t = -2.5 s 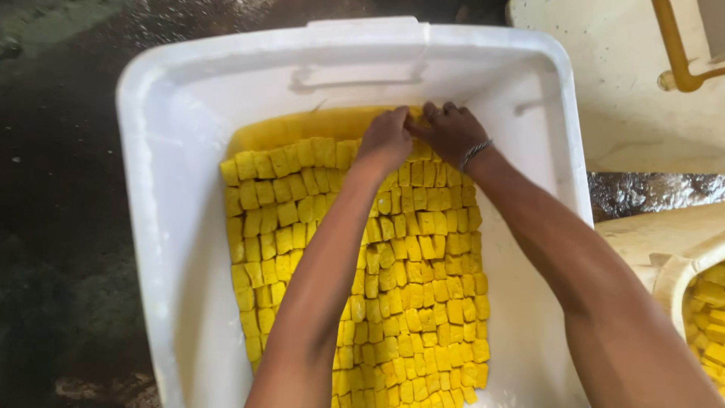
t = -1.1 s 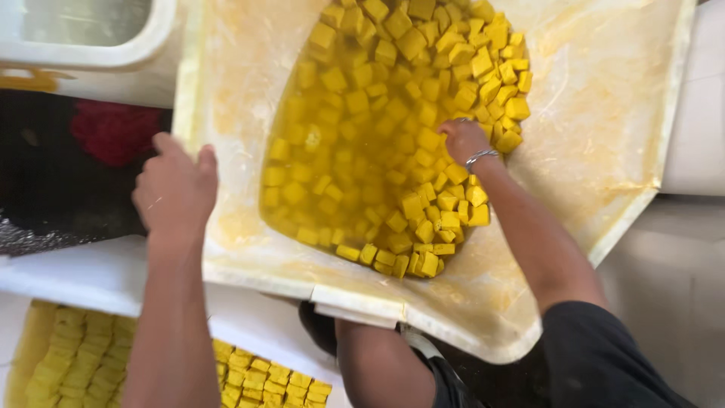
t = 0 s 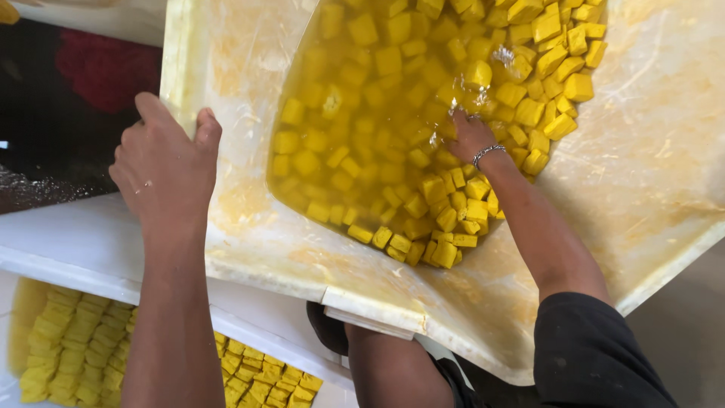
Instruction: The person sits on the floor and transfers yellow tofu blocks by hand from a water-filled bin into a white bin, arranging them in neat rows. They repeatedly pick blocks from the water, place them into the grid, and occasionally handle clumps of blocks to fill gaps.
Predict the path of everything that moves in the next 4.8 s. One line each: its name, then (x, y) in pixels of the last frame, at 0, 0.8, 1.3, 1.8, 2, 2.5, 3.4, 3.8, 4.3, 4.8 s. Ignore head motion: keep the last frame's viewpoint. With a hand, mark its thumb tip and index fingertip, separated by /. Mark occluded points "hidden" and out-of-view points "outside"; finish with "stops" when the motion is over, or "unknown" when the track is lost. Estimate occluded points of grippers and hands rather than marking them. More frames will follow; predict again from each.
bunch of yellow tofu blocks: hidden (393, 170) (385, 175) (366, 143) (321, 143) (307, 152) (398, 31) (388, 30) (381, 58) (106, 313)
left hand: (207, 118)/(167, 129) (216, 111)/(172, 118) (218, 111)/(176, 121) (218, 107)/(176, 110) (223, 106)/(181, 112) (224, 107)/(184, 113) (228, 115)/(182, 121) (230, 107)/(200, 114) (221, 93)/(188, 77) (62, 369)/(94, 307)
right hand: (443, 141)/(453, 110) (396, 182)/(386, 157) (393, 185)/(377, 162) (364, 158)/(366, 130) (319, 156)/(320, 129) (307, 169)/(294, 137) (390, 50)/(401, 13) (376, 62)/(390, 10) (359, 69)/(410, 30) (146, 335)/(104, 275)

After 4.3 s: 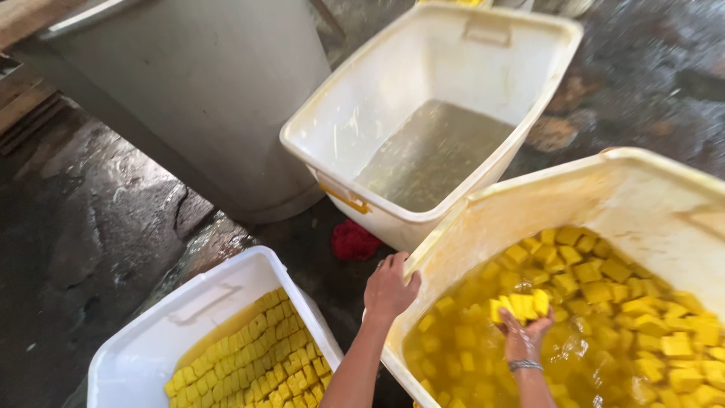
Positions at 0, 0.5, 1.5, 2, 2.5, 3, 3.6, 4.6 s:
bunch of yellow tofu blocks: (520, 307) (289, 346) outside outside outside outside outside (284, 355)
left hand: (416, 273)/(404, 259) (249, 361)/(287, 339) outside outside outside/(287, 402) outside outside (238, 382)/(244, 377)
right hand: (501, 305)/(548, 300) (287, 380)/(304, 325) outside outside outside outside outside (274, 378)/(287, 328)

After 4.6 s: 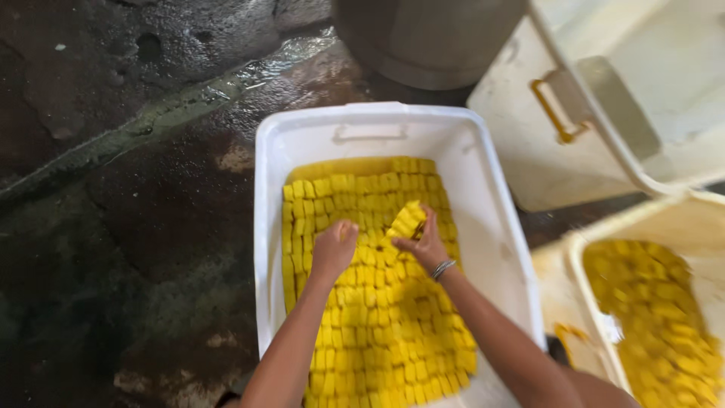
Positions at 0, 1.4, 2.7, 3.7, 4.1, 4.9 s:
bunch of yellow tofu blocks: hidden hidden (534, 334) (535, 297) (516, 305) (501, 288)
left hand: (358, 222)/(350, 219) (359, 164)/(339, 154) (551, 232)/(538, 216) (559, 236)/(546, 221) stops
right hand: (392, 237)/(416, 200) (506, 182)/(502, 164) (531, 339)/(535, 325) (527, 303)/(536, 289) (516, 317)/(520, 294) (507, 322)/(503, 306)

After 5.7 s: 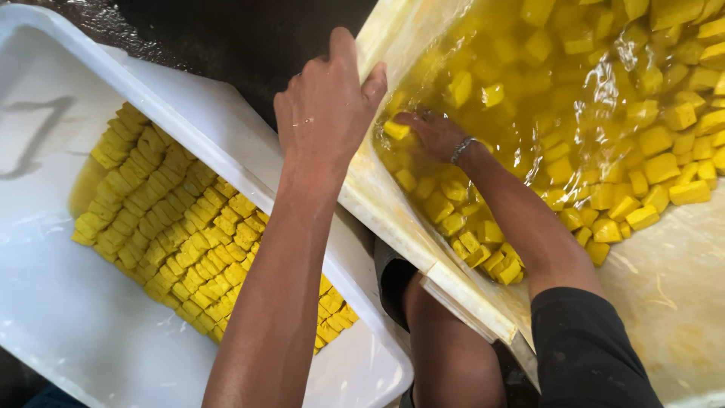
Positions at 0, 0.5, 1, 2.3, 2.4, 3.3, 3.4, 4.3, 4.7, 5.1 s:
bunch of yellow tofu blocks: (398, 128) (428, 115) (433, 122) (466, 123) (485, 106) (220, 336) (220, 340) (269, 307) (217, 226) (99, 155)
left hand: (380, 68)/(341, 57) (379, 67)/(339, 59) (380, 65)/(339, 54) (383, 56)/(352, 46) (377, 51)/(357, 39) (198, 330)/(207, 301) (209, 329)/(216, 302) (242, 320)/(249, 292) (187, 238)/(213, 204) (58, 190)/(54, 177)
right hand: (409, 149)/(394, 118) (427, 141)/(435, 99) (425, 147)/(441, 103) (461, 134)/(467, 85) (476, 123)/(493, 58) (227, 362)/(206, 350) (225, 373)/(202, 369) (280, 328)/(263, 310) (221, 247)/(207, 199) (127, 157)/(89, 158)

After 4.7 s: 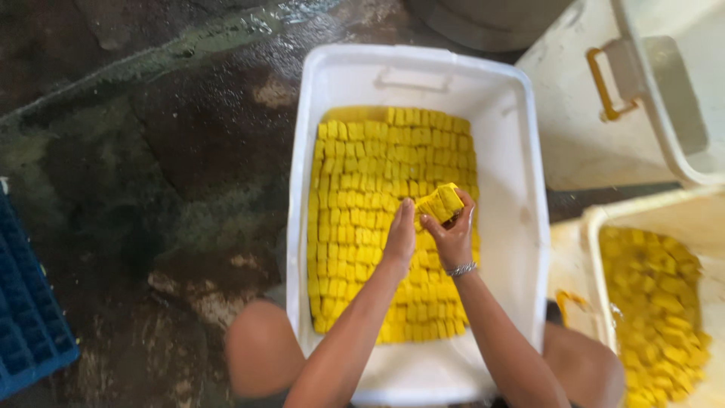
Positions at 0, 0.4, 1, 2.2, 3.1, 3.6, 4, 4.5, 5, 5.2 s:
bunch of yellow tofu blocks: (438, 204) (370, 108) (373, 123) hidden hidden hidden hidden hidden hidden hidden
bunch of yellow tofu blocks: hidden hidden hidden hidden (573, 319) (551, 313) (534, 308) (565, 287) (621, 249) (508, 236)
left hand: (407, 193)/(409, 190) (343, 100)/(342, 92) (359, 111)/(352, 116) (579, 234)/(592, 194) (563, 203)/(588, 175) (561, 206)/(586, 175) (565, 208)/(589, 178) (581, 208)/(595, 189) (544, 238)/(540, 228) (469, 222)/(473, 207)
right hand: (423, 216)/(452, 188) (378, 123)/(366, 104) (391, 120)/(377, 108) (672, 340)/(672, 336) (547, 321)/(557, 317) (512, 306)/(522, 299) (509, 313)/(523, 302) (497, 308)/(503, 295) (590, 266)/(635, 244) (491, 249)/(514, 228)

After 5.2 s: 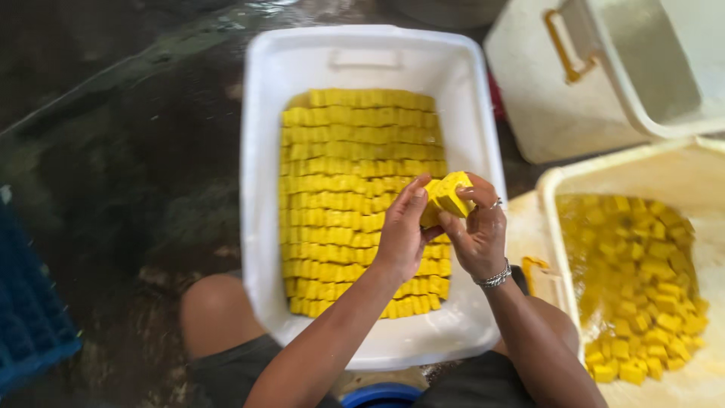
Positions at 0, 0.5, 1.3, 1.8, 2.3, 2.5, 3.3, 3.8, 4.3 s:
bunch of yellow tofu blocks: (446, 198) (350, 174) (307, 97) (313, 102) (307, 100) (307, 100) hidden hidden hidden
left hand: (419, 192)/(428, 178) (336, 175)/(354, 157) (382, 235)/(371, 201) (379, 230)/(368, 201) (343, 190)/(342, 194) (332, 189)/(321, 205) (566, 255)/(555, 249) (557, 251)/(546, 246) (560, 250)/(556, 251)
right hand: (444, 218)/(462, 193) (368, 192)/(376, 163) (324, 113)/(309, 101) (326, 119)/(314, 108) (360, 155)/(359, 156) (560, 184)/(565, 184) (649, 350)/(650, 357) (541, 338)/(554, 334) (509, 327)/(509, 308)

